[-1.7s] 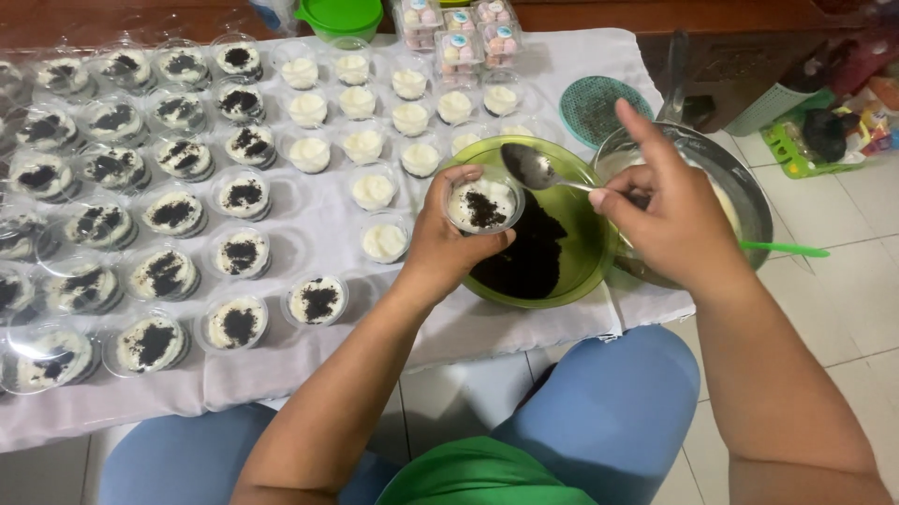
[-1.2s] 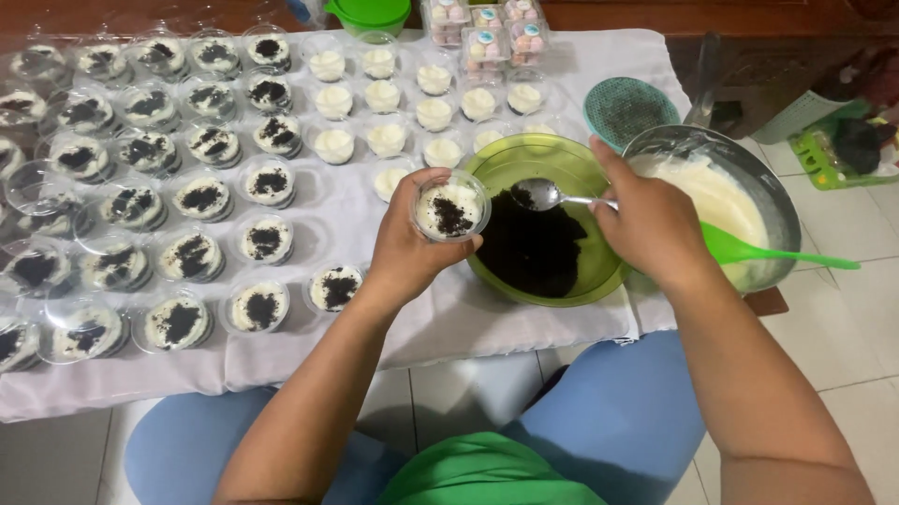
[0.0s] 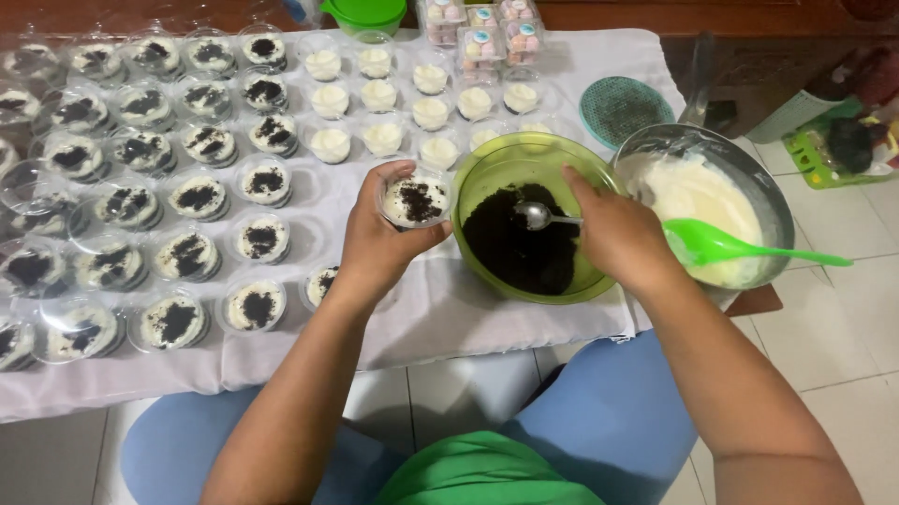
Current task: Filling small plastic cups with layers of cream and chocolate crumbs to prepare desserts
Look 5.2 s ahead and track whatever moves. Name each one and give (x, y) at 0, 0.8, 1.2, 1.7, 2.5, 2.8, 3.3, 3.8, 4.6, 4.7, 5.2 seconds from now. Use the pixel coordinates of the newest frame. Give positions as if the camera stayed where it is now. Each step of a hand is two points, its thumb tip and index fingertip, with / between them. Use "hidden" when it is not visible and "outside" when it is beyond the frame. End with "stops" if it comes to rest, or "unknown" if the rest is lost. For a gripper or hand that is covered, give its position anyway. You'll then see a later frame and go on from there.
clear plastic dessert cup: (416, 199) (308, 203) (329, 208) stops
clear plastic dessert cup: (332, 143) (332, 143) (332, 143) (332, 143) (335, 141) (339, 145) (341, 134) (411, 173) (443, 242) (437, 241) (436, 232)
metal spoon: (556, 217) (547, 243) (547, 243) (547, 243) (547, 243) (547, 243) (547, 243) (538, 237) (547, 192) (538, 217) (559, 231)
left hand: (447, 227)/(412, 168) (335, 225)/(283, 174) (349, 231)/(300, 184) (336, 235)/(295, 185) (341, 146)/(295, 112) (348, 154)/(313, 123) (352, 142)/(301, 94) (425, 201)/(401, 131) (474, 281)/(422, 196) (468, 281)/(417, 197) (466, 265)/(424, 191)
right hand: (591, 224)/(569, 165) (553, 266)/(469, 247) (417, 370)/(416, 304) (407, 390)/(408, 312) (411, 383)/(416, 313) (433, 330)/(421, 301) (430, 341)/(444, 328) (553, 250)/(562, 232) (580, 195)/(575, 193) (560, 220)/(560, 218) (584, 234)/(585, 229)

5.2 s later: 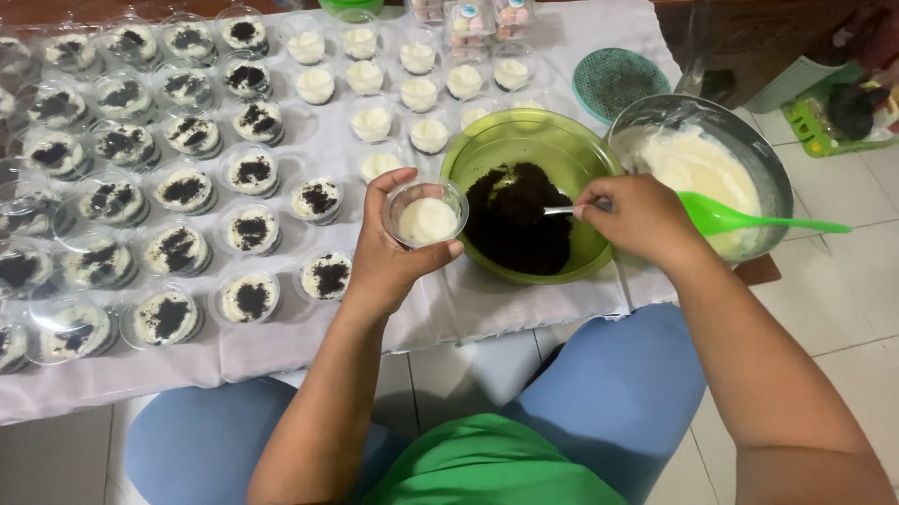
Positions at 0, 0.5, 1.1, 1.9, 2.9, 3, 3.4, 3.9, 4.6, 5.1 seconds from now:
clear plastic dessert cup: (427, 216) (453, 207) (517, 191) (494, 178) (506, 198) (503, 195) (500, 199) (492, 200) (488, 199) (452, 161)
metal spoon: (553, 210) (579, 196) (563, 169) (618, 151) (547, 198) (539, 199) (537, 202) (537, 198) (539, 200) (577, 186)
left hand: (457, 248)/(412, 174) (485, 236)/(451, 166) (540, 227)/(522, 153) (521, 207)/(494, 145) (532, 230)/(487, 154) (534, 224)/(477, 157) (514, 227)/(469, 152) (513, 229)/(459, 160) (527, 219)/(461, 172) (426, 161)/(448, 112)
right hand: (578, 212)/(579, 207) (610, 199)/(615, 193) (605, 170)/(608, 167) (660, 157)/(667, 155) (589, 200)/(591, 194) (582, 200)/(584, 195) (580, 203)/(579, 199) (583, 204)/(584, 199) (583, 203)/(585, 193) (612, 192)/(619, 188)

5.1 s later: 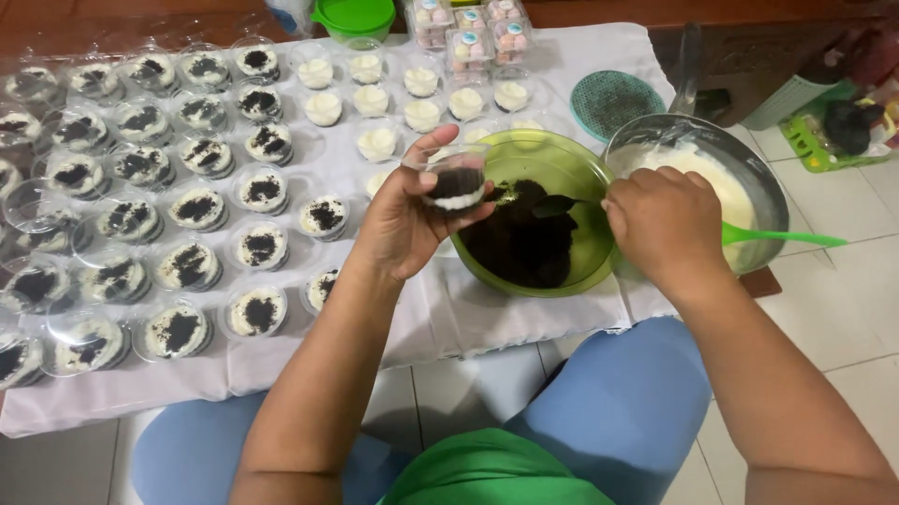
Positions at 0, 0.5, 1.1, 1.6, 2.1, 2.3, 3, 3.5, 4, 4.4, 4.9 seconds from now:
clear plastic dessert cup: (454, 180) (504, 193) (555, 201) (567, 206) (565, 204) (567, 201) (573, 207) (652, 155) (688, 144) (678, 147) (671, 151)
metal spoon: (576, 202) (561, 241) stops
green plastic spatula: (742, 234) (762, 216) (819, 178) (766, 199) (763, 158) (778, 169) (734, 161) outside outside outside outside
left hand: (428, 180)/(450, 133) (528, 232)/(502, 156) (570, 239)/(561, 160) (577, 236)/(569, 168) (579, 244)/(564, 169) (582, 241)/(565, 166) (590, 250)/(572, 171) (676, 193)/(646, 122) (711, 189)/(682, 118) (701, 187)/(668, 118) (696, 180)/(658, 121)
right hand: (609, 208)/(616, 205) (730, 214)/(733, 199) (763, 198)/(765, 200) (716, 218)/(709, 224) (702, 186)/(696, 190) (744, 189)/(733, 196) (683, 187)/(676, 193) (834, 148)/(819, 150) (845, 146)/(848, 142) (832, 148)/(837, 143) (827, 154)/(840, 145)

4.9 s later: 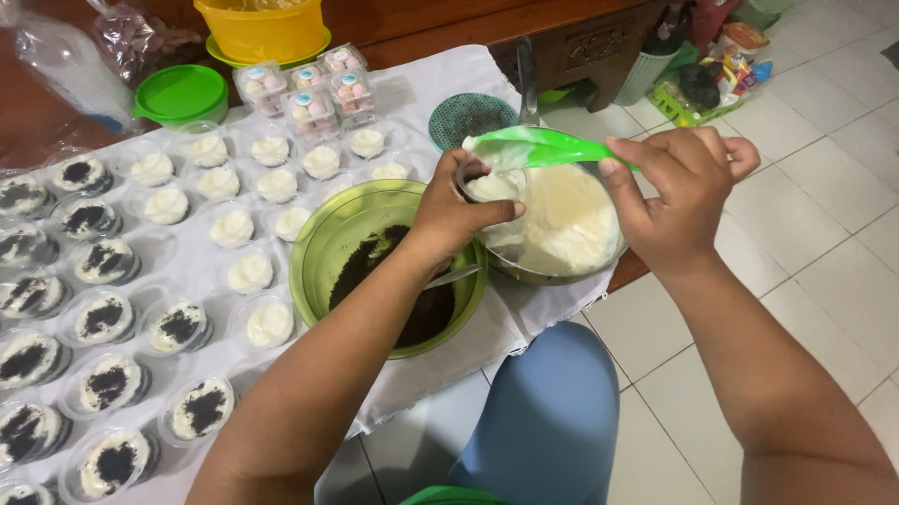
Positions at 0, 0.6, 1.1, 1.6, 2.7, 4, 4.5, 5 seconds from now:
clear plastic dessert cup: (492, 182) (488, 180) (490, 192) (462, 191) (481, 221) (473, 227) (474, 230) (461, 229)
green plastic spatula: (551, 146) (552, 150) (559, 148) (625, 135) (604, 157) (505, 205) (504, 214) (595, 161)
left hand: (517, 208)/(477, 155) (514, 208)/(485, 158) (518, 227)/(484, 165) (484, 208)/(456, 171) (510, 255)/(469, 189) (502, 268)/(466, 192) (502, 271)/(464, 192) (483, 252)/(454, 197)
right hand: (607, 165)/(612, 155) (600, 171)/(606, 162) (606, 174)/(613, 163) (672, 167)/(672, 157) (660, 177)/(664, 167) (577, 214)/(588, 206) (569, 220)/(584, 215) (666, 188)/(671, 178)

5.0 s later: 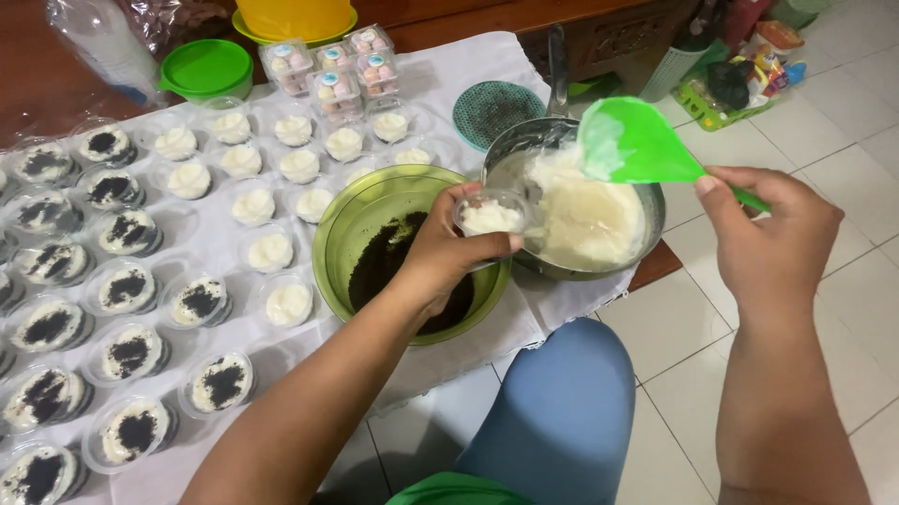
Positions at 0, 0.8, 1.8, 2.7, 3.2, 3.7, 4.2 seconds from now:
clear plastic dessert cup: (490, 219) (339, 269) (361, 260) (364, 260) (370, 267) (372, 264) (302, 255)
metal spoon: hidden (421, 288) (389, 227) (400, 238) (406, 224) (409, 223) (444, 238)
green plastic spatula: (652, 151) (614, 233) stops
left hand: (513, 242)/(483, 186) (388, 297)/(326, 229) (406, 285)/(358, 216) (409, 288)/(359, 219) (416, 295)/(374, 222) (419, 290)/(376, 220) (356, 280)/(297, 215)
right hand: (708, 186)/(715, 175) (466, 287)/(461, 275) (465, 226)/(471, 221) (470, 240)/(474, 232) (473, 231)/(478, 223) (475, 229)/(480, 220) (496, 241)/(497, 234)

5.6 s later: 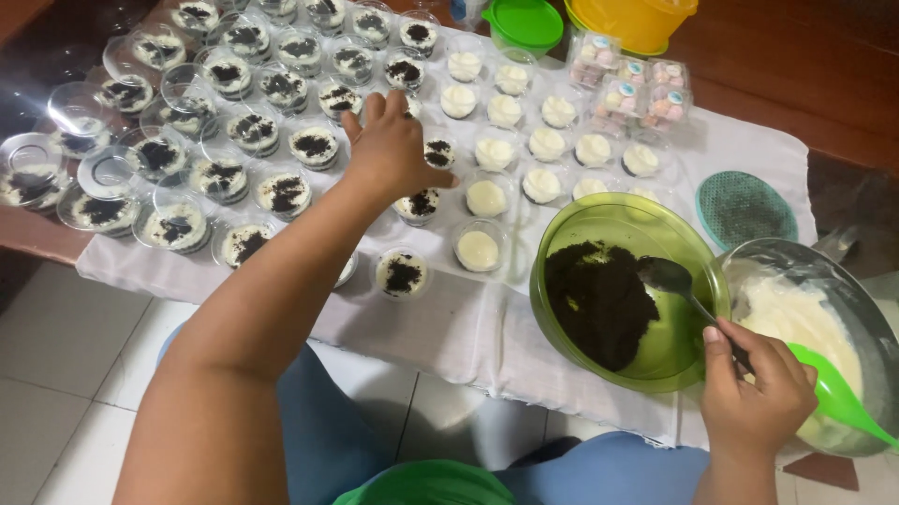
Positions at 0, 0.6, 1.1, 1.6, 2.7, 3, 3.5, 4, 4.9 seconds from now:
clear plastic dessert cup: (419, 205) (428, 213) (428, 217) (420, 226) stops
clear plastic dessert cup: (437, 153) (435, 157) (435, 157) (435, 157) (438, 157) (434, 165) (429, 176) (432, 174) (438, 170)
clear plastic dessert cup: (457, 100) (457, 100) (457, 100) (457, 100) (457, 100) (457, 100) (457, 100) (460, 100) (484, 113)
left hand: (447, 189)/(405, 159) (438, 239)/(414, 204) (446, 237)/(404, 191) (419, 313)/(385, 266) (442, 175)/(438, 129) (434, 177)/(430, 152) (437, 191)/(431, 150) (474, 108)/(457, 70) (502, 134)/(475, 72)
right hand: (712, 336)/(720, 332) (715, 338)/(723, 335) (720, 342)/(727, 338) (720, 347)/(728, 339) (716, 339)/(726, 335) (718, 340)/(725, 335) (715, 336)/(721, 334) (710, 328)/(720, 325) (720, 304)/(712, 298)

